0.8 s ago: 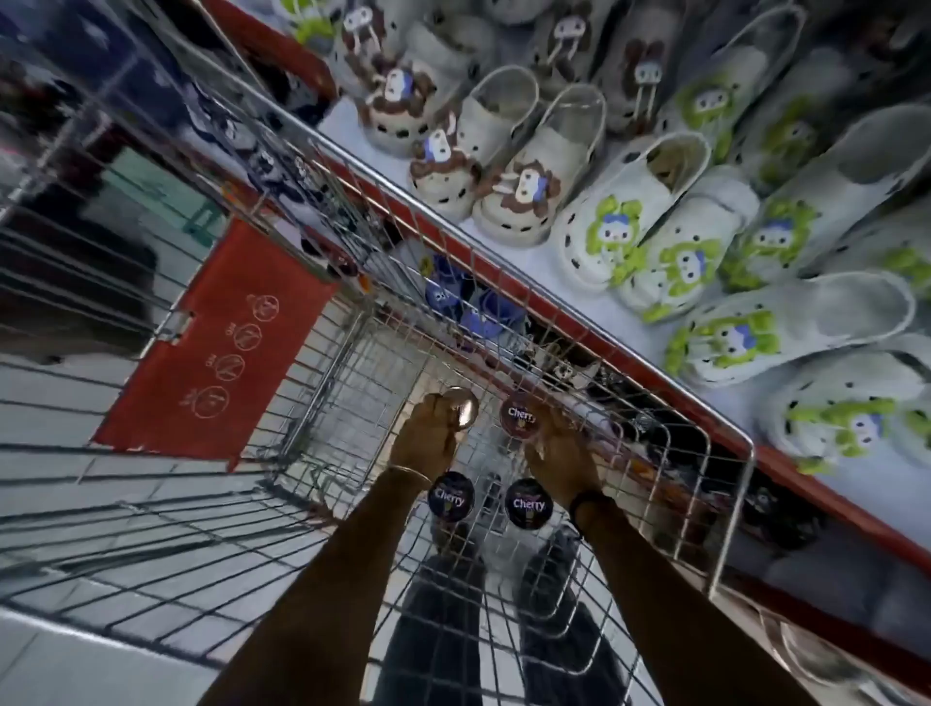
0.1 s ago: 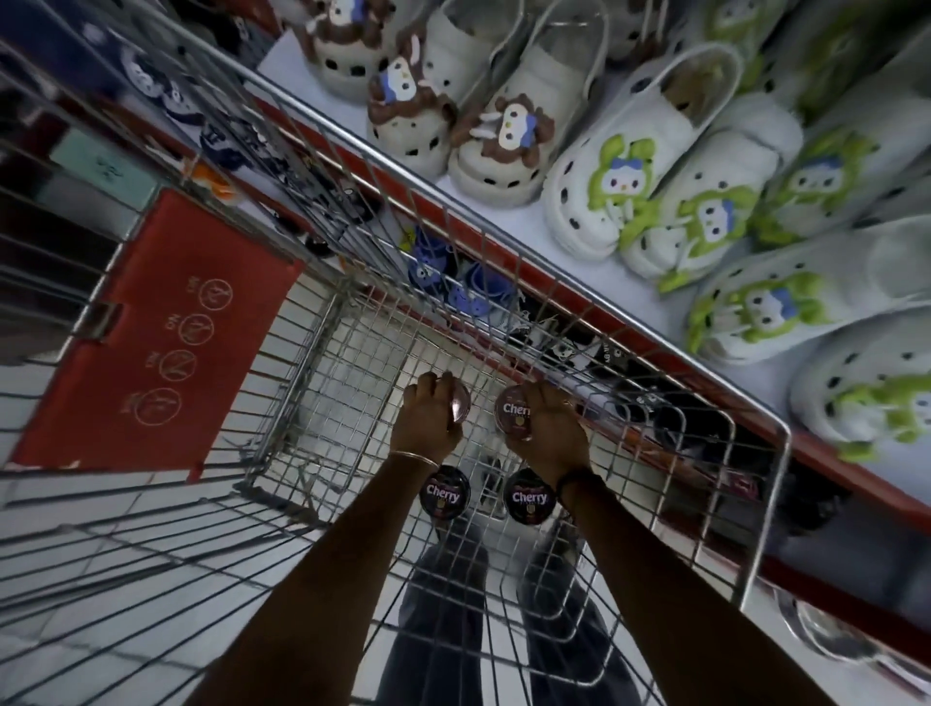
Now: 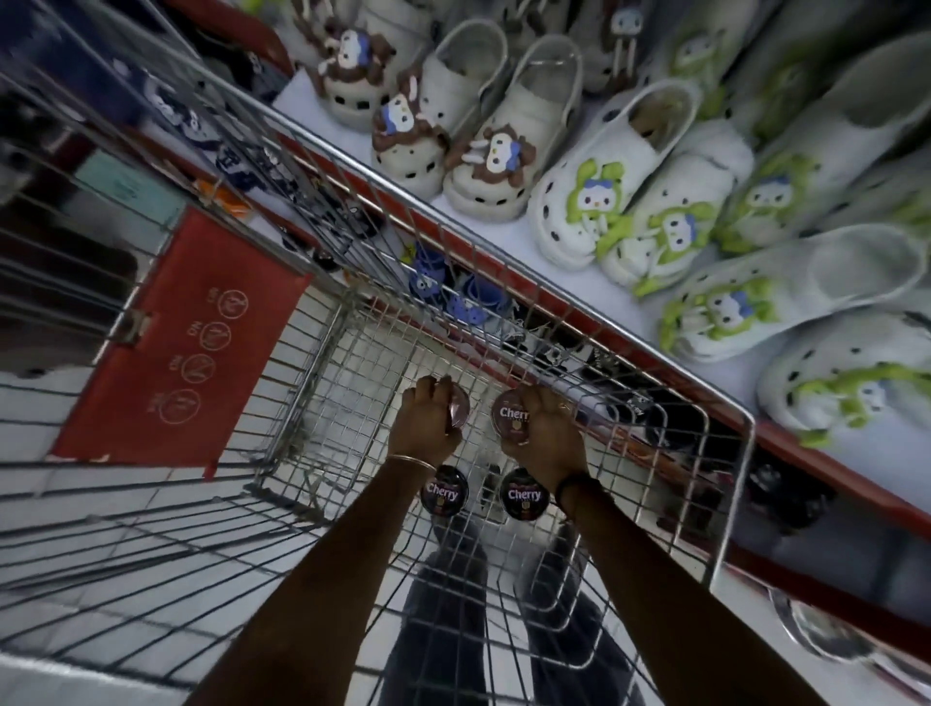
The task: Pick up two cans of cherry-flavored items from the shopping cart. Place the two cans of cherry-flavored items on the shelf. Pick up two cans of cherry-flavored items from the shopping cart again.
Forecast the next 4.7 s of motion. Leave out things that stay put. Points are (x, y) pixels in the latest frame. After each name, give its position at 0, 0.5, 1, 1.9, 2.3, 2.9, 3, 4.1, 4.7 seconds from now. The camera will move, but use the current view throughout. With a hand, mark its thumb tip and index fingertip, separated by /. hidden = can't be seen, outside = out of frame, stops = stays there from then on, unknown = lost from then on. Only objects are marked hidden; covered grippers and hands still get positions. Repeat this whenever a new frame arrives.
maroon Cherry polish tin: (451, 405) (520, 389) outside hidden hidden hidden hidden hidden hidden
maroon Cherry polish tin: (514, 415) (656, 412) hidden hidden hidden hidden hidden hidden hidden
left hand: (453, 434)/(446, 379) (532, 438)/(518, 336) outside unknown
right hand: (504, 444)/(518, 390) (616, 468)/(651, 361) unknown

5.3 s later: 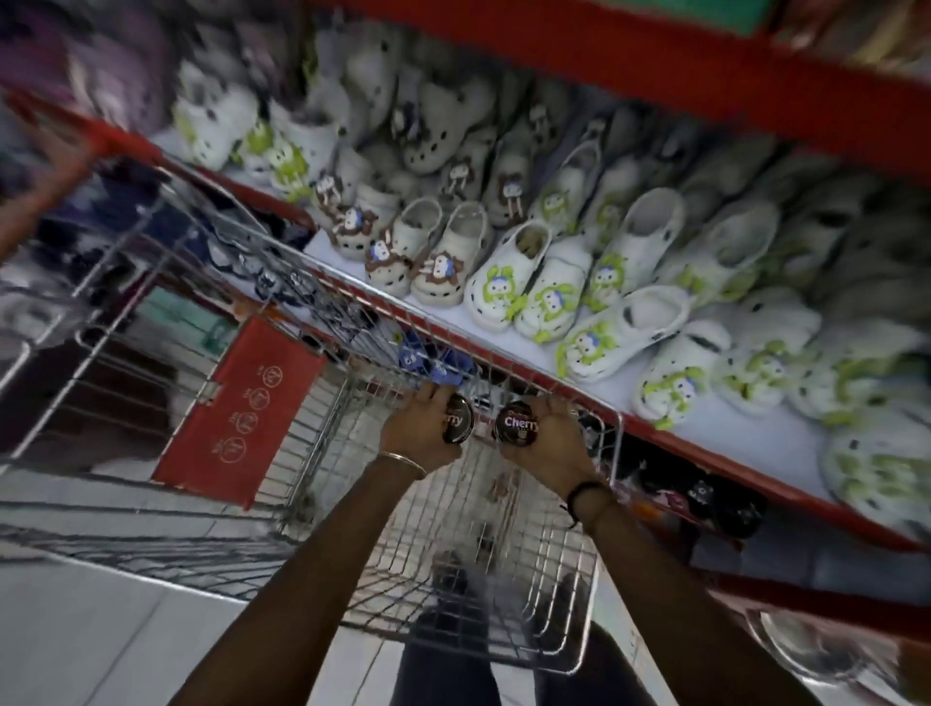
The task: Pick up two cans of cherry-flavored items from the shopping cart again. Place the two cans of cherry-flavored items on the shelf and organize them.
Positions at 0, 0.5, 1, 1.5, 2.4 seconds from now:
black Cherry polish tin: (452, 418) (630, 276) outside outside outside
black Cherry polish tin: (516, 424) (751, 296) outside outside outside
left hand: (458, 451)/(453, 387) (672, 334)/(654, 218) outside outside outside
right hand: (500, 447)/(519, 400) (715, 339)/(737, 280) outside outside outside

